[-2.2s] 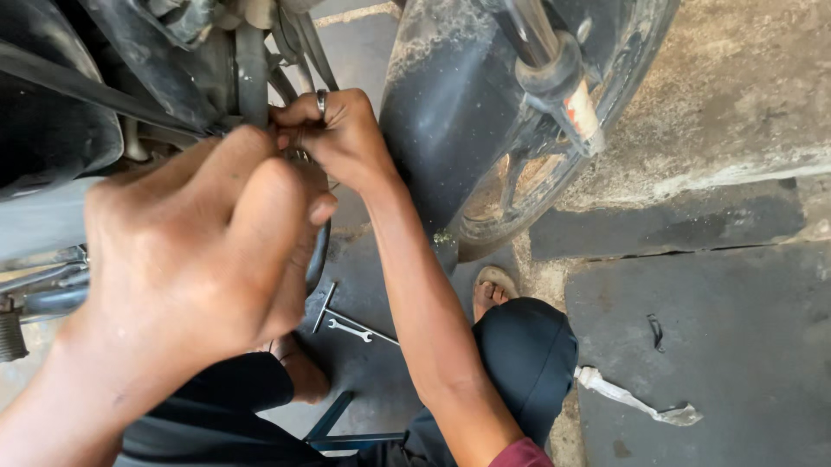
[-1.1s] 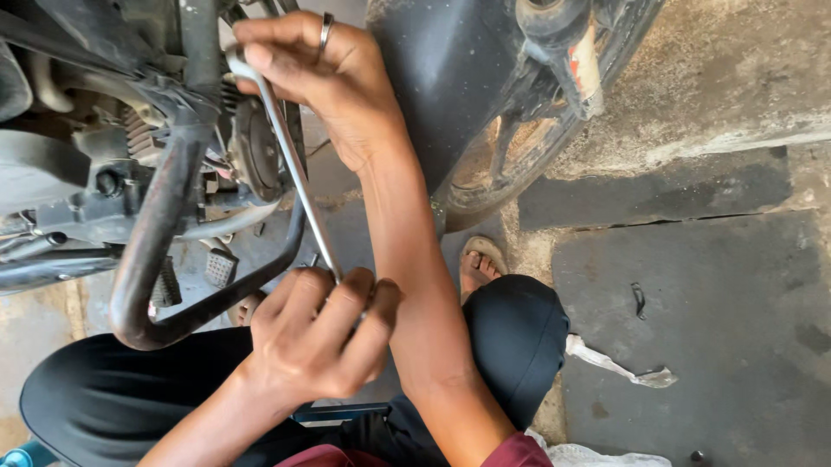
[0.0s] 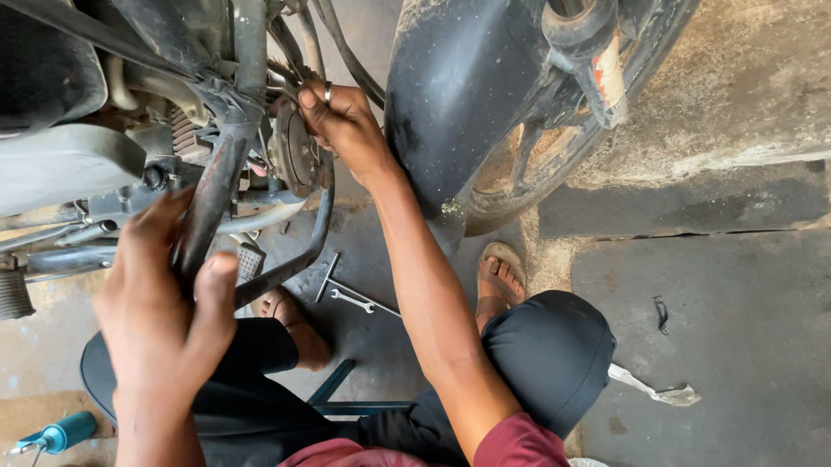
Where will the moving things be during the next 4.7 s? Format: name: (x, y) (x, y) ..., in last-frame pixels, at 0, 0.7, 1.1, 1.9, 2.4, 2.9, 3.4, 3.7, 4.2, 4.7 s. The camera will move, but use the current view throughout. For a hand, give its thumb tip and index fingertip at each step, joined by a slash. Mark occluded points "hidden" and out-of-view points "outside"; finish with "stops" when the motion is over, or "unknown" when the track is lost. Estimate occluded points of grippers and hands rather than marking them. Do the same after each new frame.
long silver ring spanner: (301, 104) hidden hidden (305, 81) (309, 103) (303, 110) (287, 119) (271, 104) (269, 82) (285, 115)
left hand: (233, 246)/(177, 206) (238, 220)/(193, 166) (234, 241)/(203, 183) (225, 243)/(195, 186) (325, 216)/(306, 187) (332, 223)/(314, 199) (337, 218)/(314, 189) (325, 232)/(307, 207) (328, 252)/(310, 219) (350, 224)/(298, 178)
right hand: (301, 95)/(297, 123) (301, 95)/(297, 113) (311, 104)/(309, 123) (317, 87)/(314, 105) (301, 117)/(312, 158) (297, 123)/(309, 163) (286, 120)/(296, 152) (277, 109)/(278, 100) (290, 42)/(286, 62) (305, 94)/(297, 120)

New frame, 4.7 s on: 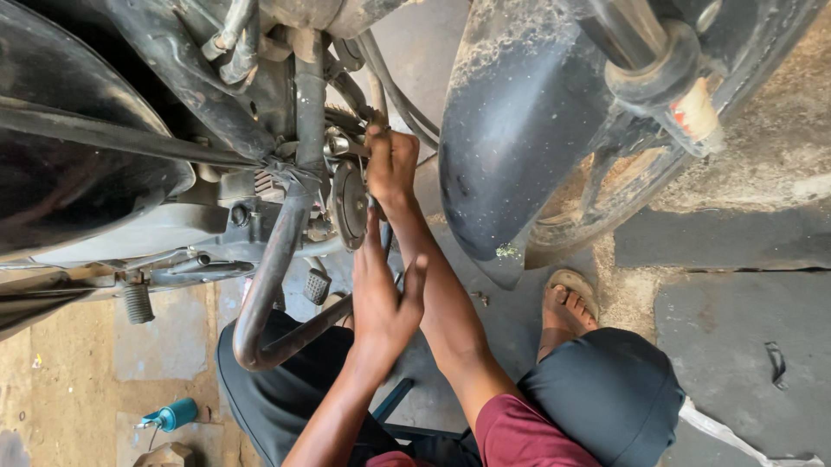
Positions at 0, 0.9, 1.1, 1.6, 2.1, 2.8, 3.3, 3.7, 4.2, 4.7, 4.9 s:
long silver ring spanner: (360, 148) (357, 121) (359, 135) (358, 130) (358, 125) (363, 132) (366, 137) (363, 130) (361, 122) (372, 172) (377, 197)
left hand: (419, 260)/(369, 216) (445, 280)/(390, 230) (449, 283)/(398, 232) (438, 286)/(394, 242) (447, 294)/(406, 256) (444, 303)/(403, 265) (454, 313)/(411, 270) (454, 326)/(415, 292) (454, 320)/(415, 278) (450, 329)/(412, 297) (448, 308)/(408, 262)
right hand: (377, 127)/(371, 151) (373, 91)/(361, 106) (376, 110)/(369, 132) (375, 129)/(366, 153) (377, 102)/(364, 108) (380, 116)/(366, 132) (387, 115)/(374, 133) (385, 135)/(370, 161) (381, 105)/(368, 112) (382, 125)/(367, 140) (376, 73)/(364, 95)

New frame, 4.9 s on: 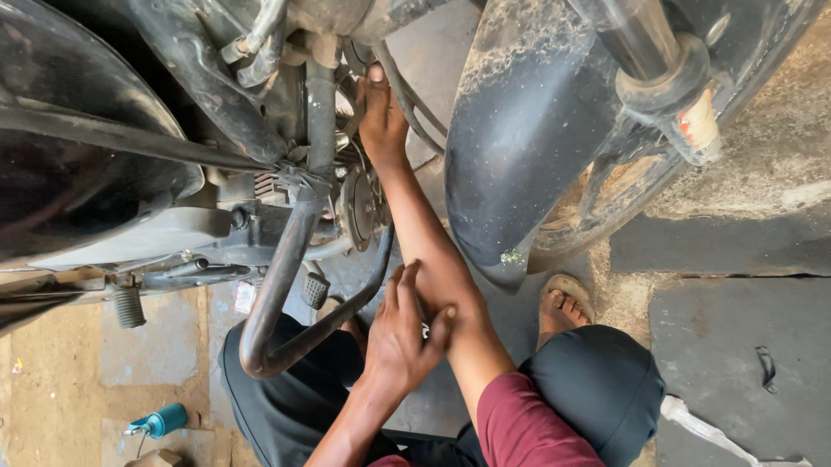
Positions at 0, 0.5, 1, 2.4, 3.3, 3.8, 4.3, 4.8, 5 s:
long silver ring spanner: (378, 202) (396, 281) (372, 298) (364, 266) (378, 143) (380, 166) (390, 109) (380, 155) (370, 154)
left hand: (447, 315)/(407, 268) (418, 265)/(409, 241) (378, 283)/(385, 292) (387, 248)/(375, 252) (470, 223)/(395, 170) (485, 296)/(408, 240) (481, 315)/(439, 246) (502, 355)/(470, 287) (501, 336)/(460, 268)
right hand: (376, 79)/(364, 101) (381, 190)/(393, 203) (328, 138)/(333, 124) (340, 146)/(342, 139) (396, 181)/(394, 191) (395, 146)/(388, 178) (387, 95)/(374, 135) (396, 135)/(387, 174) (386, 137)/(378, 174)

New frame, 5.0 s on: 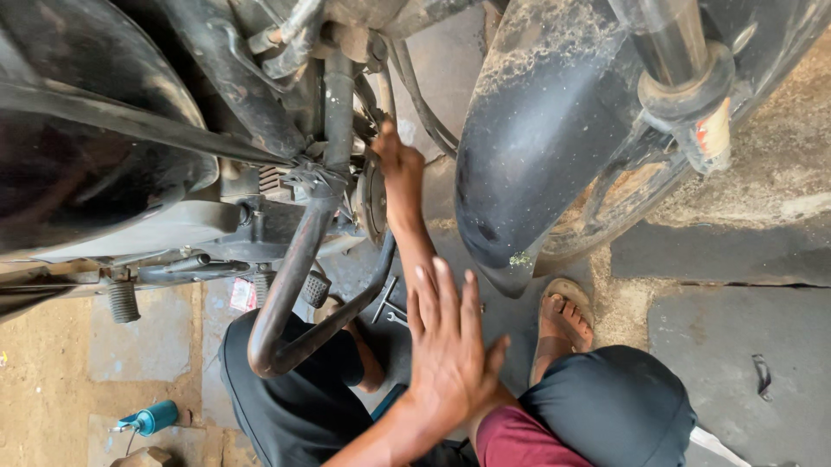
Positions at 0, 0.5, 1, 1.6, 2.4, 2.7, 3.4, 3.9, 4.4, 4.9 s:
long silver ring spanner: (374, 153) (378, 148) (368, 147) (366, 138) (357, 144) (356, 136) (362, 143) (365, 147) (359, 141) (371, 130)
left hand: (504, 341)/(464, 271) (464, 236)/(394, 180) (460, 213)/(376, 153) (475, 227)/(400, 167) (373, 218)/(361, 204) (377, 213)/(363, 201) (392, 229)/(333, 221) (372, 243)/(342, 233) (368, 247)/(348, 244) (369, 246)/(348, 243)
right hand: (391, 136)/(382, 173) (387, 162)/(383, 191) (380, 156)/(378, 178) (370, 143)/(362, 153) (365, 136)/(359, 143) (370, 131)/(361, 130) (370, 122)/(371, 141) (378, 143)/(366, 155) (367, 120)/(357, 140) (393, 131)/(368, 139)

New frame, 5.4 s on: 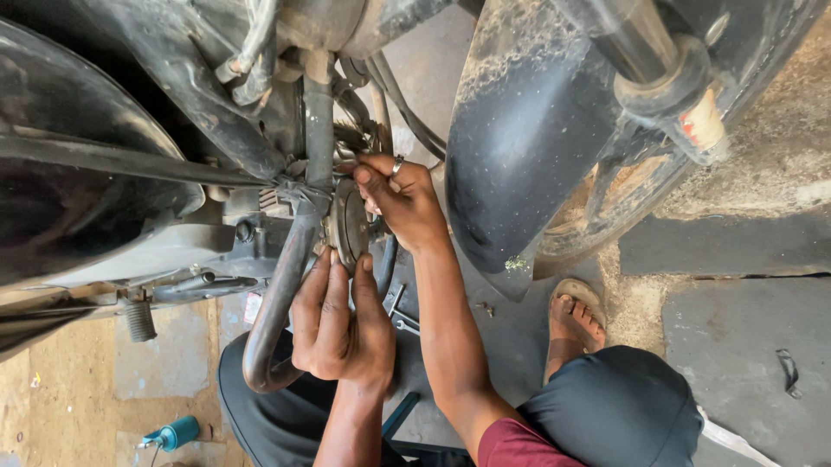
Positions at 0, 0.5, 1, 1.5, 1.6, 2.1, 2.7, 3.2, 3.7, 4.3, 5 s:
long silver ring spanner: (348, 166) (349, 171) (348, 124) (346, 161) (344, 159) (346, 159) (349, 159) (366, 133) (356, 164) (372, 130) (347, 160)
right hand: (358, 172)/(344, 171) (362, 181)/(350, 177) (357, 133)/(345, 104) (363, 187)/(351, 152) (362, 187)/(349, 156) (364, 160)/(346, 121) (368, 182)/(359, 152) (382, 142)/(367, 110) (369, 181)/(353, 150) (379, 136)/(365, 114) (375, 177)/(345, 144)

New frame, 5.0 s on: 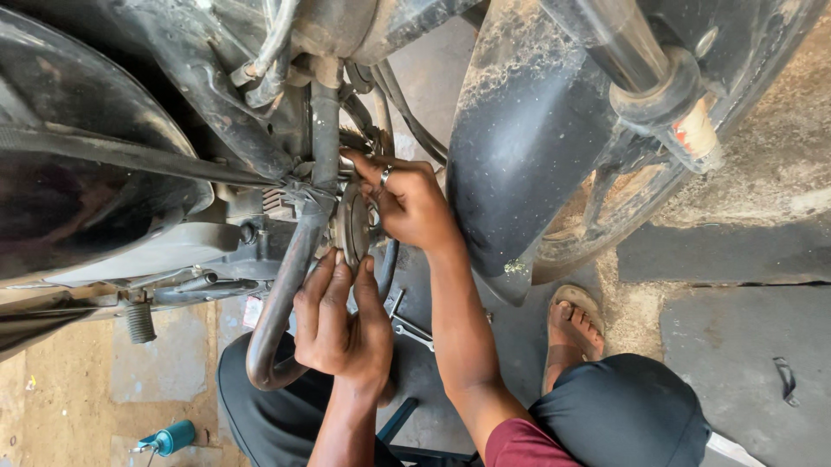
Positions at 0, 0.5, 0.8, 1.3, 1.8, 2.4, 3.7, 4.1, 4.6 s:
long silver ring spanner: (351, 166) (363, 161) (358, 154) (360, 191) (353, 209) (364, 281) (361, 262) (368, 271) (377, 274)
round motorcycle horn: (353, 226) (362, 219) (367, 215) (364, 184) (362, 155) stops
left hand: (362, 263)/(346, 263) (371, 255)/(359, 258) (380, 246)/(369, 253) (375, 258)/(361, 218) (405, 321)/(396, 303) (413, 395)/(359, 309) (395, 352)/(388, 338) (440, 369)/(396, 349) (464, 386)/(412, 349)
right hand: (377, 183)/(349, 151) (377, 165)/(368, 133) (372, 169)/(370, 137) (358, 203)/(354, 165) (356, 207)/(347, 173) (347, 199)/(346, 170) (352, 182)/(349, 157) (357, 168)/(343, 165) (368, 178)/(353, 160)

